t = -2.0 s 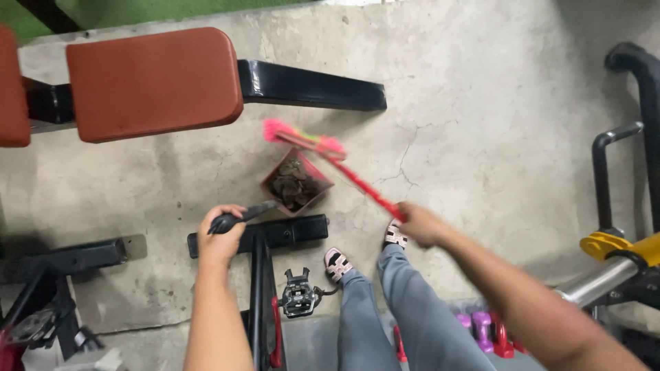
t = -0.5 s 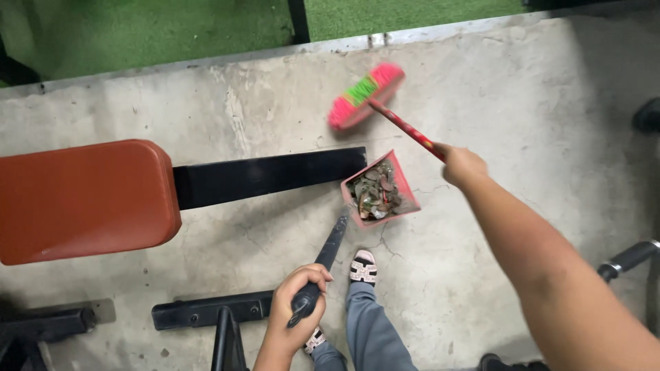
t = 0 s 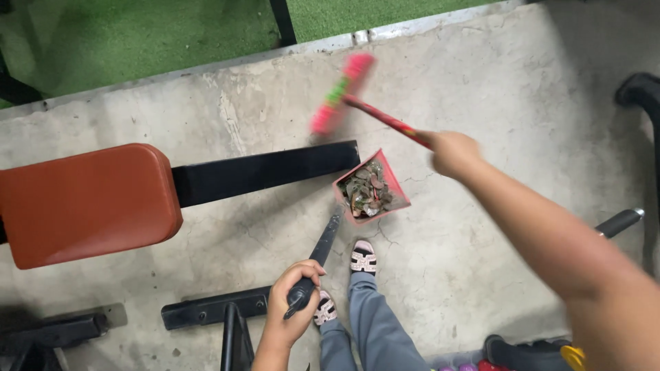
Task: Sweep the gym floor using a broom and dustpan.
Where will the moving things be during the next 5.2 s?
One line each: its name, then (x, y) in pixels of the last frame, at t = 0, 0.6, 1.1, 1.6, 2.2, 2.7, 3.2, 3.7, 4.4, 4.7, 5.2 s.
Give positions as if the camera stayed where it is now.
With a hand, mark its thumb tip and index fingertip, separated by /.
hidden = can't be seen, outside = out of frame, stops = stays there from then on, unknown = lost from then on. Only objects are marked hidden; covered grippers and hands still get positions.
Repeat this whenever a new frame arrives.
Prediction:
pink and green broom with red handle: (361, 105) (381, 112) (448, 175) (453, 150) (445, 220) (436, 218) (422, 229) (392, 245) (420, 223) (359, 244) (427, 230)
pink dustpan with long black handle: (367, 192) (368, 184) (380, 200) (367, 224) (356, 254) (366, 264) (364, 269) (360, 276) (337, 287) stops
left hand: (314, 292)/(313, 282) (314, 277)/(313, 269) (319, 281)/(319, 274) (315, 289)/(313, 283) (314, 305)/(315, 299) (326, 299)/(328, 293) (328, 295)/(329, 290) (321, 301)/(323, 296) (290, 331)/(291, 325) (285, 325)/(286, 319) (285, 325)/(287, 319)
right hand: (439, 155)/(413, 135) (449, 164)/(429, 145) (496, 238)/(490, 216) (451, 212)/(460, 188) (484, 298)/(487, 269) (417, 282)/(432, 261) (449, 312)/(458, 287) (400, 314)/(403, 288) (415, 284)/(422, 264) (401, 329)/(401, 301) (420, 295)/(428, 274)

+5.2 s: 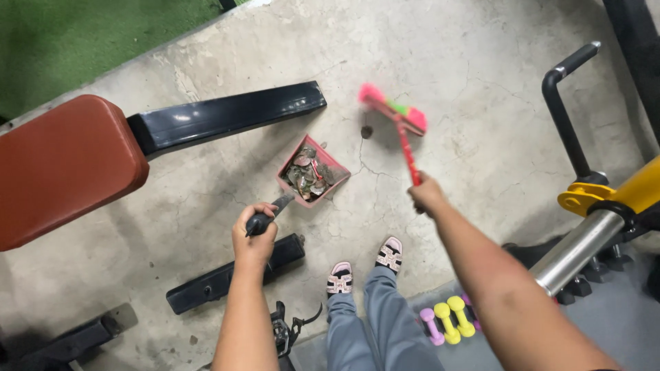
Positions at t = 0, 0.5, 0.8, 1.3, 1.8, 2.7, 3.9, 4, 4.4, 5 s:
pink and green broom with red handle: (400, 126) (358, 136) (377, 113) (316, 175) (331, 157) (292, 185) (488, 284) (501, 297) (561, 354) outside
pink dustpan with long black handle: (309, 174) (306, 176) (300, 187) (287, 197) (289, 198) (242, 218) (411, 268) (426, 275) (509, 336) outside
left hand: (270, 224)/(270, 216) (270, 229)/(268, 221) (259, 243)/(257, 235) (244, 248)/(241, 241) (245, 255)/(241, 249) (190, 278)/(188, 270) (313, 289)/(322, 283) (334, 290)/(345, 284) (422, 321)/(440, 318) outside
right hand: (411, 191)/(414, 173) (428, 218)/(423, 195) (400, 186)/(404, 162) (391, 239)/(381, 215) (365, 222)/(365, 198) (324, 254)/(325, 233) outside/(489, 370) outside outside outside

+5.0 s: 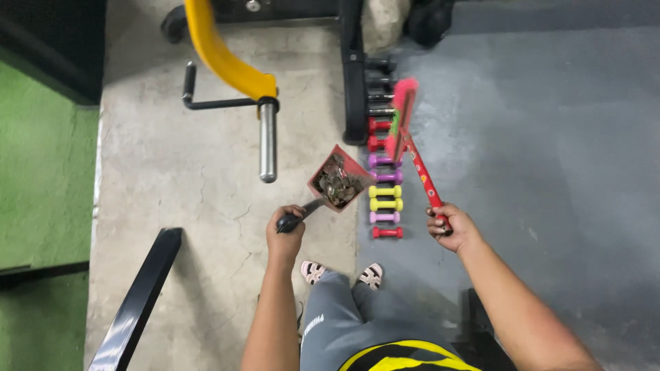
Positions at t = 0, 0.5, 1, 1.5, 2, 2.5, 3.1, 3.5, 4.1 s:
pink and green broom with red handle: (408, 142) (402, 120) (419, 98) (389, 103) (327, 188) (285, 244) (268, 273) (293, 265) (317, 262)
pink dustpan with long black handle: (337, 181) (369, 138) (391, 100) (382, 121) (346, 236) (340, 305) (326, 314) (328, 311) (339, 310)
left hand: (302, 225)/(297, 217) (332, 181)/(328, 172) (361, 147)/(357, 139) (394, 187)/(389, 185) (383, 275)/(378, 278) (386, 315)/(386, 323) (359, 305)/(357, 311) (359, 307)/(356, 311) (371, 306)/(369, 310)
right hand: (435, 210)/(434, 206) (429, 197)/(432, 184) (443, 155)/(447, 150) (455, 136)/(444, 127) (412, 182)/(395, 176) (339, 217)/(320, 213) (314, 243)/(297, 251) (325, 216)/(313, 228) (347, 221)/(332, 228)

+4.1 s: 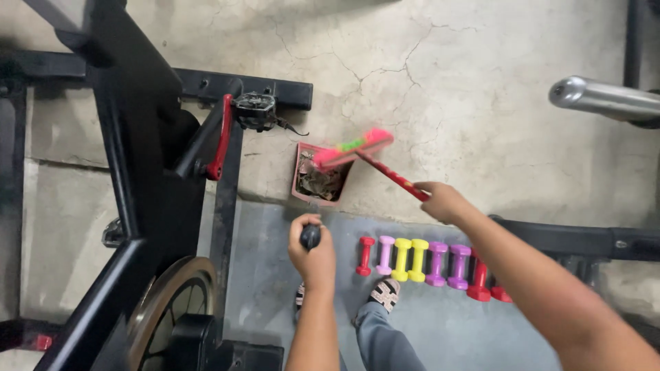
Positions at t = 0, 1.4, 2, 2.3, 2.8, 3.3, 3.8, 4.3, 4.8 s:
pink and green broom with red handle: (367, 158) (371, 169) (376, 133) (330, 158) (316, 187) (291, 215) (372, 153) (326, 222) (492, 193)
pink dustpan with long black handle: (321, 178) (314, 223) (300, 232) (273, 251) (266, 253) (266, 260) (270, 265) (280, 271) (316, 285)
left hand: (321, 228)/(316, 224) (310, 289)/(305, 287) (289, 322)/(281, 321) (260, 344)/(251, 344) (251, 334)/(244, 334) (252, 332)/(245, 333) (255, 336)/(246, 337) (262, 339)/(256, 341) (282, 370)/(276, 369)
right hand: (426, 205)/(413, 184) (393, 229)/(394, 212) (417, 196)/(413, 174) (360, 221)/(355, 200) (391, 241)/(379, 216) (353, 277)/(343, 250) (390, 220)/(392, 209) (389, 303)/(387, 288) (498, 257)/(501, 261)

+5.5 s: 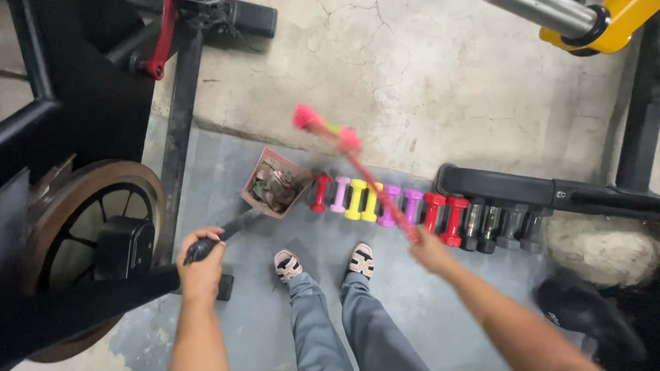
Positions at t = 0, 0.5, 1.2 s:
pink and green broom with red handle: (348, 153) (380, 158) (427, 173)
pink dustpan with long black handle: (275, 185) (273, 181) (290, 177)
left hand: (221, 245)/(214, 240) (222, 235)/(218, 228) (247, 226)/(248, 219)
right hand: (411, 246)/(412, 232) (376, 235)/(382, 226) (411, 235)/(414, 232)

